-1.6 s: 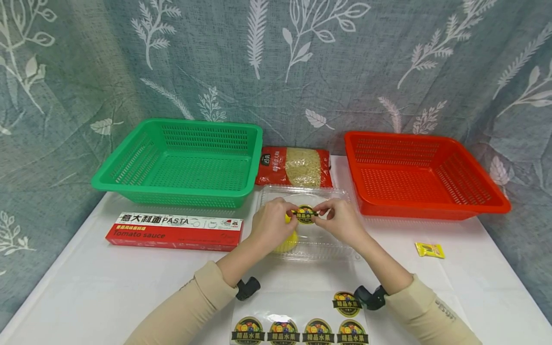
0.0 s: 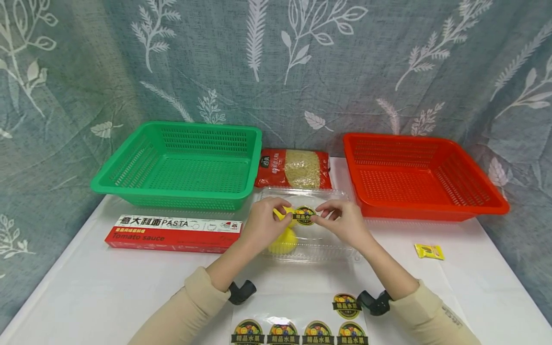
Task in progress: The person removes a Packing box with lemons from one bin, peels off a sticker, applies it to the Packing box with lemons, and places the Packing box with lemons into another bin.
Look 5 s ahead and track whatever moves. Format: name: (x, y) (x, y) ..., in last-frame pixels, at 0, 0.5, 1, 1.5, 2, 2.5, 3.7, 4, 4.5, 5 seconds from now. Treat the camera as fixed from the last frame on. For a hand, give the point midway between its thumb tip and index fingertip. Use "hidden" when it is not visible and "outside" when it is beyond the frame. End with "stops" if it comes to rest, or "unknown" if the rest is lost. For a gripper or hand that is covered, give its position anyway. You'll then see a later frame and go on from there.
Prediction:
left hand: (280, 210) (270, 207) (261, 208) (254, 209) (252, 210) stops
right hand: (302, 215) (306, 212) (314, 210) (324, 209) (334, 210) (348, 209) (376, 212) (381, 212) (391, 211) (395, 213)

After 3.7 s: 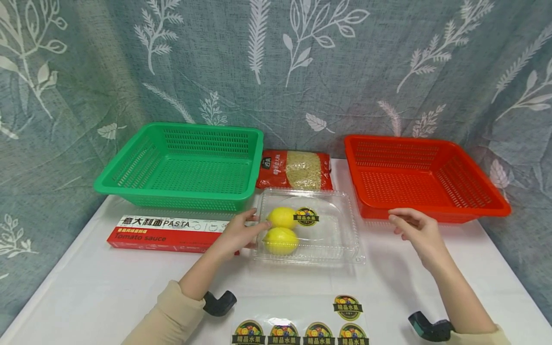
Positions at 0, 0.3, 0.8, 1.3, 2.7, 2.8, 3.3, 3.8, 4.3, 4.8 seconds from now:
clear plastic box with two lemons: (308, 228) (308, 228) (308, 228) (308, 228) (312, 223) (313, 225) (312, 227) (314, 220) (324, 198) (342, 182)
round black and gold fruit sticker: (306, 217) (306, 217) (306, 217) (306, 217) (312, 214) (312, 216) (311, 216) (313, 210) (323, 188) (338, 170)
left hand: (252, 214) (253, 215) (254, 214) (253, 214) (255, 208) (254, 209) (250, 209) (252, 203) (263, 185) (279, 170)
right hand: (376, 214) (382, 213) (392, 213) (396, 214) (412, 205) stops

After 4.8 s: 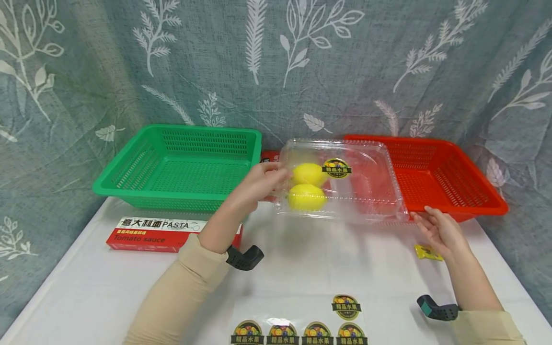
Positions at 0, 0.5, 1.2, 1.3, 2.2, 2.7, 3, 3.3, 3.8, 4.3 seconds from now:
clear plastic box with two lemons: (340, 180) (354, 170) (373, 168) (376, 167) (405, 165) (408, 166) (409, 168) (406, 171) (403, 176) (404, 179)
round black and gold fruit sticker: (336, 169) (352, 159) (369, 156) (373, 155) (401, 154) (405, 155) (405, 158) (404, 162) (403, 168) (404, 171)
left hand: (277, 169) (296, 160) (309, 158) (312, 156) (341, 157) (345, 160) (349, 165) (350, 170) (350, 169) (356, 176)

